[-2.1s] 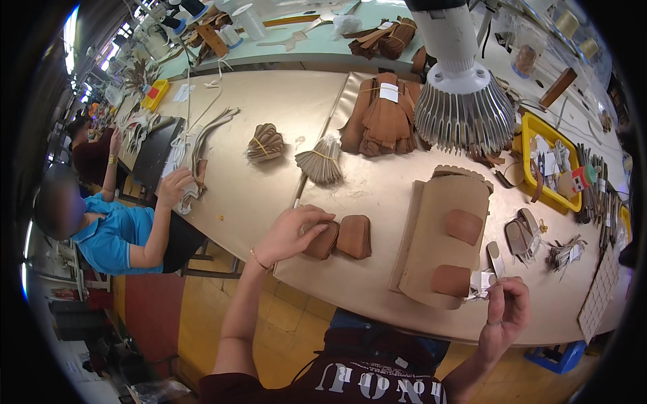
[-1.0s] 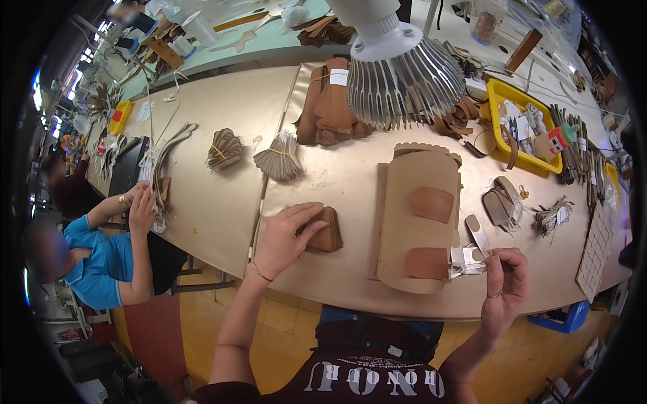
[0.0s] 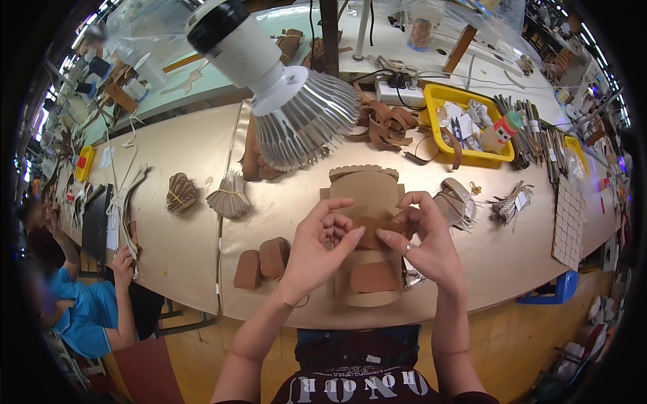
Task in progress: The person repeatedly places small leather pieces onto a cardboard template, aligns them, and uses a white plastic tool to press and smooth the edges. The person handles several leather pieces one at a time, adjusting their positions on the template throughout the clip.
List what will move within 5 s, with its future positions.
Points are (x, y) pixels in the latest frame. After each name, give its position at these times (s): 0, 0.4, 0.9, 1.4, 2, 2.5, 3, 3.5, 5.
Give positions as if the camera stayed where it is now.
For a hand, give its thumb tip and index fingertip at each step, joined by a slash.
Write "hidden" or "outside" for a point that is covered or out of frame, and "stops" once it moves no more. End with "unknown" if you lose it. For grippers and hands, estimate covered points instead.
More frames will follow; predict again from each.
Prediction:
beige rounded tab with white backing: (429, 236) (429, 236) (429, 236) (429, 236) (429, 236) (426, 239) (449, 214) (404, 232) (391, 288)
left hand: (360, 232)/(351, 203) (356, 239)/(345, 211) (353, 241)/(347, 218) (346, 240)/(342, 222) (344, 234)/(337, 211) (339, 230)/(337, 211) (364, 230)/(366, 214) (345, 233)/(348, 219) (349, 290)/(343, 278)
right hand: (381, 236)/(399, 209) (380, 236)/(394, 209) (394, 232)/(398, 212) (436, 232)/(438, 219) (443, 240)/(449, 230) (429, 244)/(441, 236) (451, 220)/(443, 217) (423, 270)/(409, 227) (399, 288)/(402, 275)

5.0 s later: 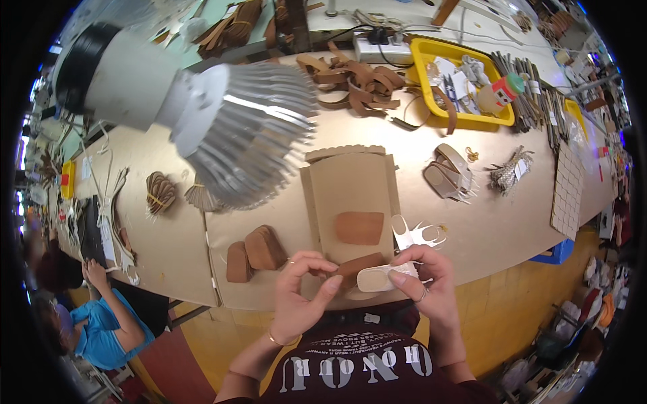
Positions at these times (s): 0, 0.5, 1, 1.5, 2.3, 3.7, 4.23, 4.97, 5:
brown leather piece: (358, 270) (374, 262) (359, 261) stops
beige rounded tab with white backing: (383, 278) (399, 279) (385, 261) (396, 268) (376, 270) (372, 270) (373, 269) (381, 267) (382, 266)
left hand: (340, 279)/(333, 267) (356, 270)/(349, 264) (359, 274)/(348, 248) (347, 278)/(340, 250) (350, 278)/(346, 274) (351, 278)/(345, 266) (351, 279)/(346, 263) (361, 282)/(367, 273) (360, 281)/(368, 273)
right hand: (391, 278)/(393, 263) (417, 281)/(425, 266) (399, 257)/(407, 228) (409, 265)/(420, 235) (384, 271)/(396, 265) (380, 272)/(389, 268) (382, 273)/(390, 271) (394, 271)/(401, 268) (395, 270)/(402, 267)

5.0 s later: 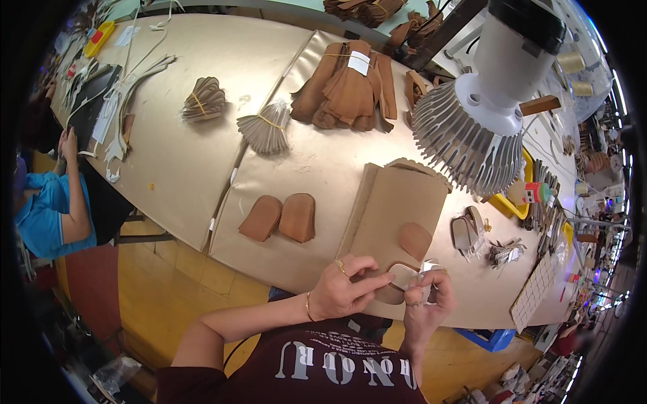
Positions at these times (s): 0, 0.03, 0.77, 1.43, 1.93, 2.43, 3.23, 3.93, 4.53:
brown leather piece: (399, 276) (399, 276) (399, 276) (399, 276) (398, 260) (393, 262) (383, 255) (480, 229) (476, 218)
beige rounded tab with white backing: (404, 277) (405, 277) (382, 272) (380, 269) (381, 272) (380, 271) (374, 262) (481, 226) (478, 217)
left hand: (373, 283)/(390, 277) (373, 283)/(390, 278) (344, 274)/(363, 267) (368, 306)/(378, 284) (367, 299)/(379, 285) (369, 300)/(380, 285) (372, 300)/(378, 277) (367, 300)/(367, 263) (364, 250)/(364, 218)
right hand: (411, 285)/(420, 284) (411, 284)/(420, 283) (409, 266)/(399, 276) (401, 265)/(399, 275) (404, 280)/(411, 284) (407, 274)/(405, 279) (395, 264)/(403, 267) (477, 252)/(487, 244) (408, 273)/(426, 249)

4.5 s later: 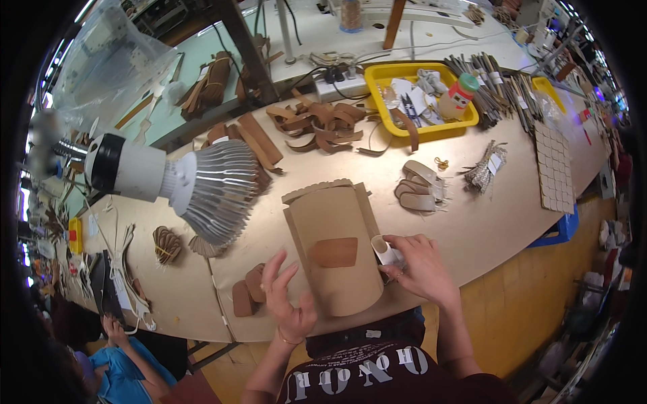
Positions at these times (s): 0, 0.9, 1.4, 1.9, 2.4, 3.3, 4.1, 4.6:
beige rounded tab with white backing: (384, 250) (413, 225) (357, 274) (369, 287) (360, 281) (360, 255) (350, 253) (348, 254)
left hand: (309, 287)/(294, 263) (361, 287)/(360, 261) (353, 292)/(349, 258) (352, 299)/(351, 279) (344, 303)/(347, 293) (338, 284)/(331, 263) stops
right hand: (388, 269)/(389, 238) (416, 225)/(409, 213) (377, 289)/(377, 256) (375, 293)/(371, 280) (375, 300)/(369, 270) (365, 258)/(374, 219) (356, 253)/(370, 219) (354, 255)/(374, 233)

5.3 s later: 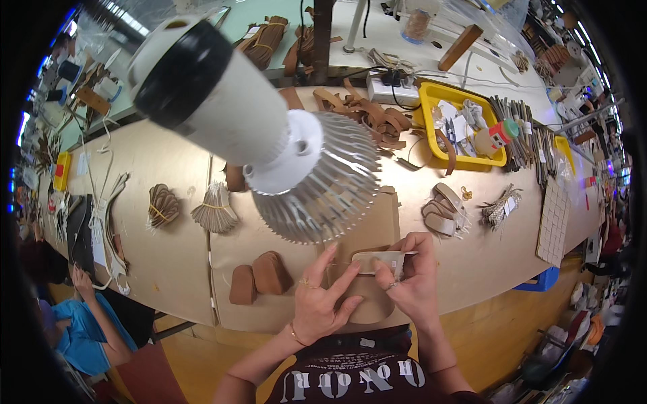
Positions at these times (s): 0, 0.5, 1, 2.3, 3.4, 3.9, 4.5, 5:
brown leather piece: (372, 252) (372, 252) (372, 252) (358, 251) (432, 207) stops
beige rounded tab with white backing: (378, 264) (368, 264) (365, 267) (355, 245) (434, 203) stops
left hand: (361, 297)/(356, 265) (358, 298)/(350, 267) (352, 300)/(348, 270) (337, 280)/(341, 257) (266, 267)/(265, 252) (270, 266)/(263, 256) stops
right hand: (376, 264)/(401, 248) (383, 261)/(403, 239) (381, 258)/(402, 243) (382, 232)/(379, 227) (446, 229)/(457, 215) (358, 267)/(360, 244) (294, 268)/(286, 248) (293, 276)/(284, 253)

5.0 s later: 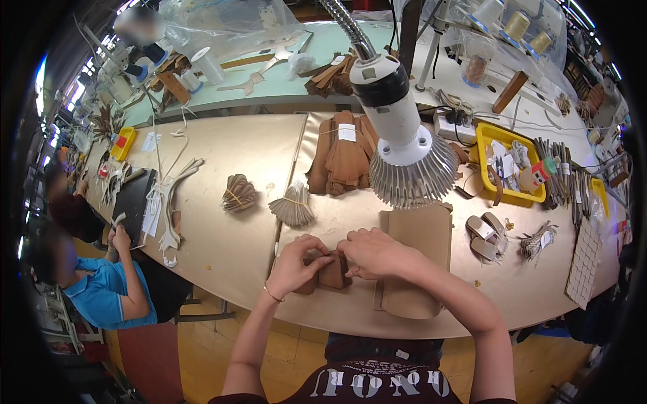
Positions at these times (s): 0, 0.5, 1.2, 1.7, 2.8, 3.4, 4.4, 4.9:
brown leather piece: (333, 270) (324, 263) (384, 248) (423, 244) (429, 239) stops
brown leather piece: (305, 286) (305, 286) (305, 286) (305, 286) (305, 286) (305, 286) (302, 277) (263, 270)
left hand: (330, 261)/(324, 254) (315, 254)/(313, 247) (350, 243)/(350, 241) (404, 244)/(392, 228) (314, 264)/(318, 251) (305, 272)/(310, 263) (295, 275)/(298, 273) (248, 277)/(241, 272)
right hand: (351, 276)/(346, 256) (340, 276)/(321, 248) (390, 290)/(382, 221) (427, 237)/(433, 226) (411, 273)/(417, 262) (324, 310)/(322, 281) (320, 294)/(316, 269) (319, 294)/(316, 268)

